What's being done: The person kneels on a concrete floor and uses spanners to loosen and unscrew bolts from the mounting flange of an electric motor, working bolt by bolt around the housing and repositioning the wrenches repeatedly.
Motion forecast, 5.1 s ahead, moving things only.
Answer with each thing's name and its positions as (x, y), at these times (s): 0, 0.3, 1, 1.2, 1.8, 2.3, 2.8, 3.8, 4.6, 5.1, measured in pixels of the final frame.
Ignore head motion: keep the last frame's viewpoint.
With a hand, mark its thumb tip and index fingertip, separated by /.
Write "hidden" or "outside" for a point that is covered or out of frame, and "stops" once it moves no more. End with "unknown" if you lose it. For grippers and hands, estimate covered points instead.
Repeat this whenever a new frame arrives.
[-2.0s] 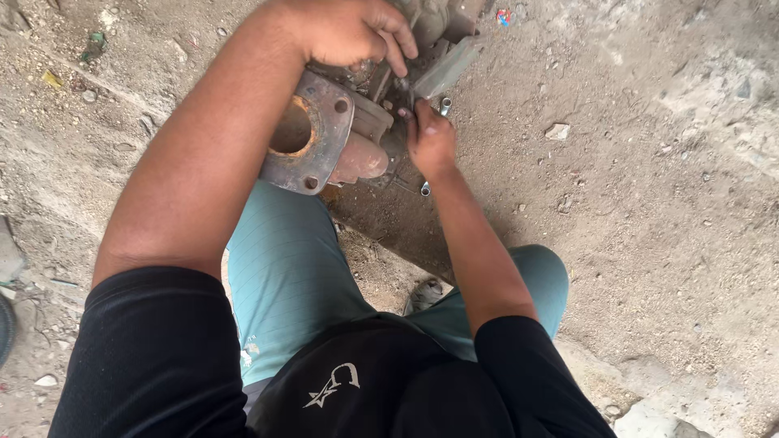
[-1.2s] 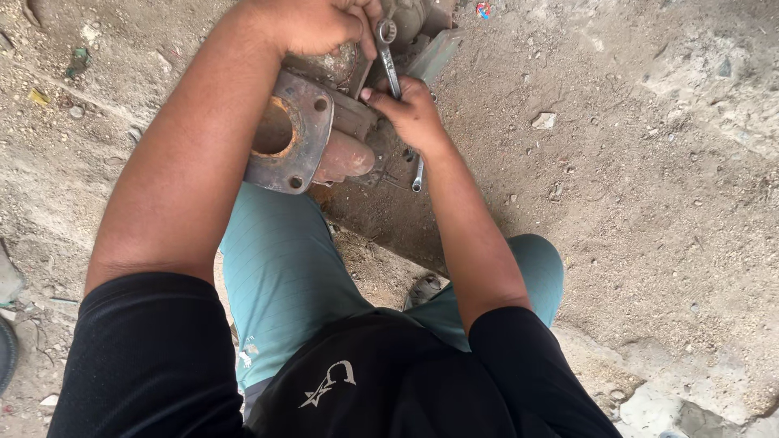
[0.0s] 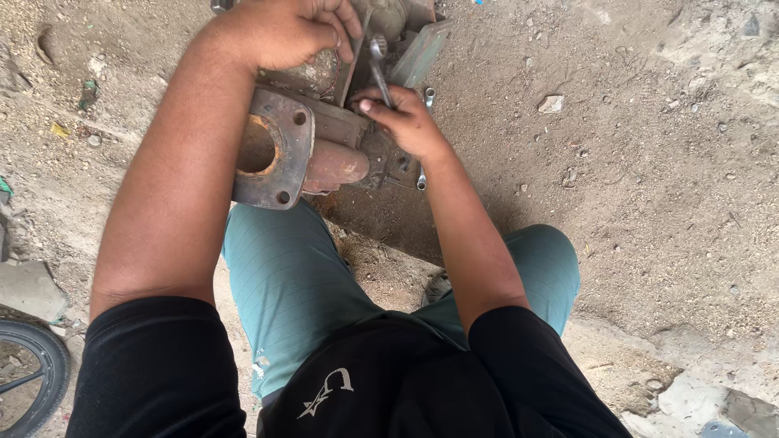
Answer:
large offset ring spanner: (386, 94) (477, 103) (452, 78) (427, 49) (458, 103) (407, 108) (451, 76) (395, 105) (469, 107) (403, 104)
left hand: (335, 43)/(356, 38) (345, 44)/(363, 35) (342, 85)/(372, 73) (341, 86)/(369, 73) (352, 86)/(376, 81) (338, 78)/(365, 74) (341, 74)/(378, 59) (349, 67)/(377, 56) (357, 66)/(389, 53) (355, 71)/(386, 56)
right hand: (362, 102)/(358, 102) (427, 101)/(437, 99) (419, 107)/(426, 98) (385, 86)/(386, 85) (425, 107)/(420, 95) (407, 106)/(408, 101) (402, 96)/(406, 85) (391, 108)/(395, 102) (421, 111)/(417, 99) (400, 106)/(404, 98)

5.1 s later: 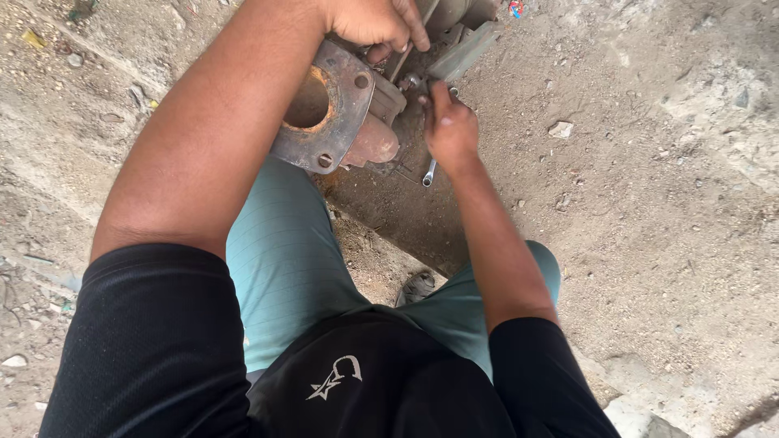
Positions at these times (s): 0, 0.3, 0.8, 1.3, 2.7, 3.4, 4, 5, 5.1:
large offset ring spanner: (428, 97) (503, 99) (506, 84) (506, 87) (434, 98) (502, 85) (493, 93) (485, 98) (483, 98)
left hand: (399, 52)/(432, 44) (395, 47)/(420, 41) (399, 52)/(420, 52) (399, 50)/(416, 52) (395, 53)/(418, 55) (395, 50)/(415, 53) (392, 54)/(414, 54) (403, 67)/(418, 62) (400, 65)/(390, 65)
right hand: (425, 99)/(431, 91) (464, 84)/(464, 73) (441, 84)/(448, 83) (450, 94)/(451, 82) (432, 106)/(441, 92) (447, 86)/(449, 80) (447, 97)/(452, 89) (443, 99)/(446, 103) (445, 98)/(446, 102)

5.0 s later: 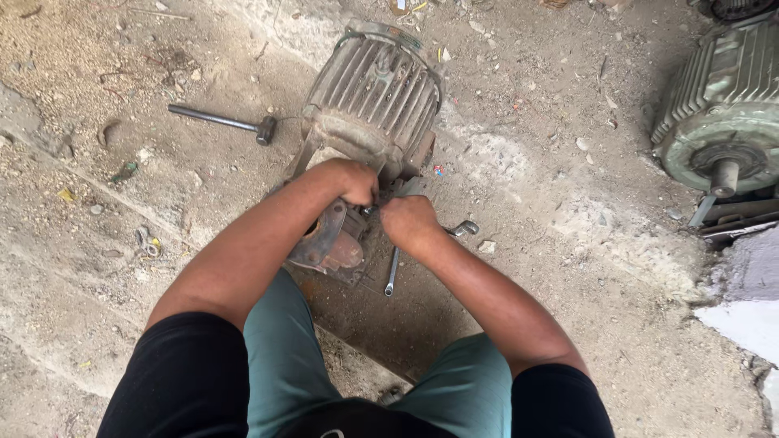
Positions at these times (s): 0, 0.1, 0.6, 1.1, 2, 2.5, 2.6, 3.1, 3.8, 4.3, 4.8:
large offset ring spanner: (424, 221) (422, 222) (430, 227) (419, 233) (432, 219) (431, 223) (429, 230) (393, 230) (429, 223) (427, 233) (426, 222)
left hand: (365, 204)/(375, 201) (362, 203)/(355, 204) (364, 203)/(368, 195) (361, 207)/(367, 198) (356, 201)/(363, 195) (360, 205)/(367, 198) (360, 205)/(366, 199) (360, 200)/(366, 194) (356, 206)/(362, 201) stops

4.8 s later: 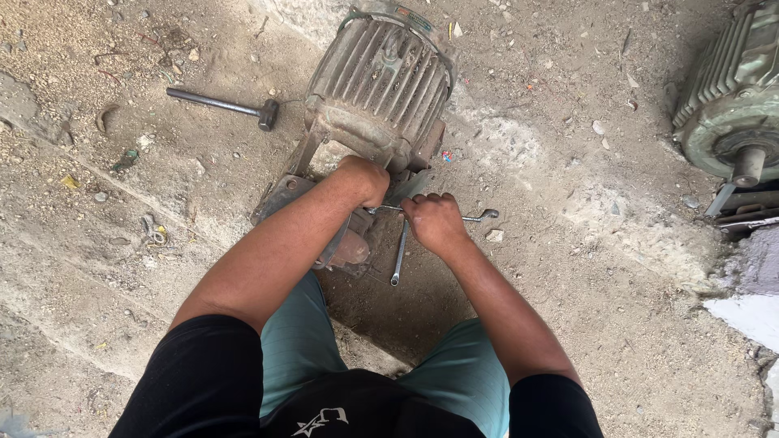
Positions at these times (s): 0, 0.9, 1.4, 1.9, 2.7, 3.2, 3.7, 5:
large offset ring spanner: (433, 214) (389, 220) (385, 223) (380, 221) (393, 205) (390, 210) (392, 210) (462, 231)
left hand: (359, 198)/(365, 192) (365, 200)/(367, 191) (368, 206)/(365, 196) (370, 187)/(372, 178) (393, 151)/(400, 144) (392, 154)/(399, 146) (388, 153)/(397, 145) (380, 160)/(389, 152)
right hand: (413, 214)/(413, 211) (380, 212)/(384, 204) (374, 213)/(374, 198) (373, 206)/(373, 198) (363, 196)/(369, 199) (369, 203)/(374, 191) (370, 204)/(375, 190) (446, 209)/(453, 209)

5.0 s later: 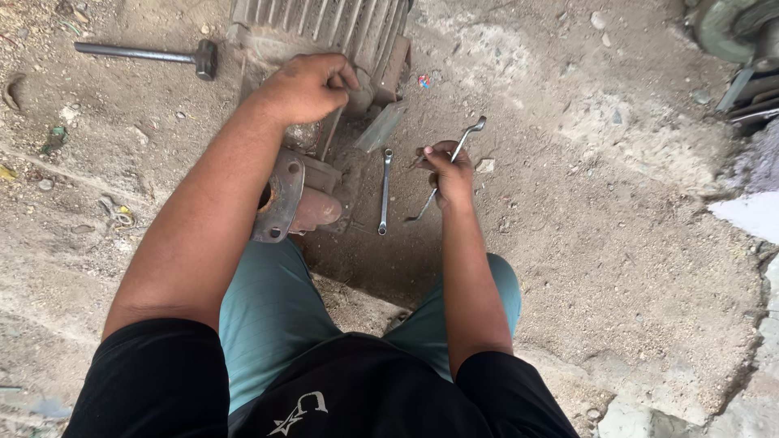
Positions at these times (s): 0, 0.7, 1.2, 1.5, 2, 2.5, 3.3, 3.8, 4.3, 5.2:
large offset ring spanner: (447, 168) (430, 210) (407, 202) (393, 198) (385, 172) (339, 125) (351, 116) (350, 123) (365, 137) (368, 138)
rusty bolt: (416, 162) (436, 172) stops
left hand: (340, 99)/(349, 88) (341, 99)/(350, 89) (344, 114)/(349, 108) (317, 145)/(324, 130) (287, 160)/(288, 130) (282, 143)/(282, 129) (304, 138)/(302, 129) (308, 135)/(306, 131) (310, 154)/(311, 144) (327, 175)/(302, 150)
right hand: (426, 146)/(435, 145) (416, 205)/(419, 206) (383, 196)/(383, 182) (380, 196)/(376, 175) (376, 179)/(358, 157) (324, 157)/(317, 148) (339, 141)/(340, 130) (352, 132)/(360, 137) (377, 152)/(382, 151) (381, 154)/(390, 160)

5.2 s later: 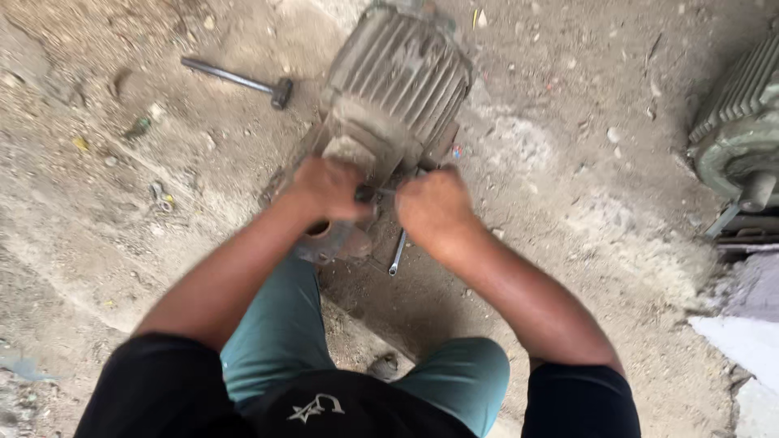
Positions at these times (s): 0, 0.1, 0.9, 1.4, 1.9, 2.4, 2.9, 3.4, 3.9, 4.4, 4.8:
large offset ring spanner: (408, 193) (405, 197) (400, 234) (405, 228) (407, 230) (409, 232) (412, 231) (407, 231) (399, 234) stops
left hand: (365, 215)/(347, 188) (366, 223)/(349, 192) (368, 239)/(362, 201) (370, 238)/(362, 208) (373, 231)/(365, 203) (376, 234)/(364, 216) (376, 230)/(370, 201) (371, 225)/(358, 210) (359, 232)/(356, 213) stops
right hand: (416, 209)/(422, 215) (414, 214)/(417, 218) (411, 247)/(411, 244) (413, 238)/(415, 236) (419, 244)/(418, 230) (430, 253)/(428, 238) (430, 254)/(430, 237) (425, 250)/(428, 239) (416, 246)/(416, 239) (412, 251)/(414, 248) (416, 253)/(415, 244)

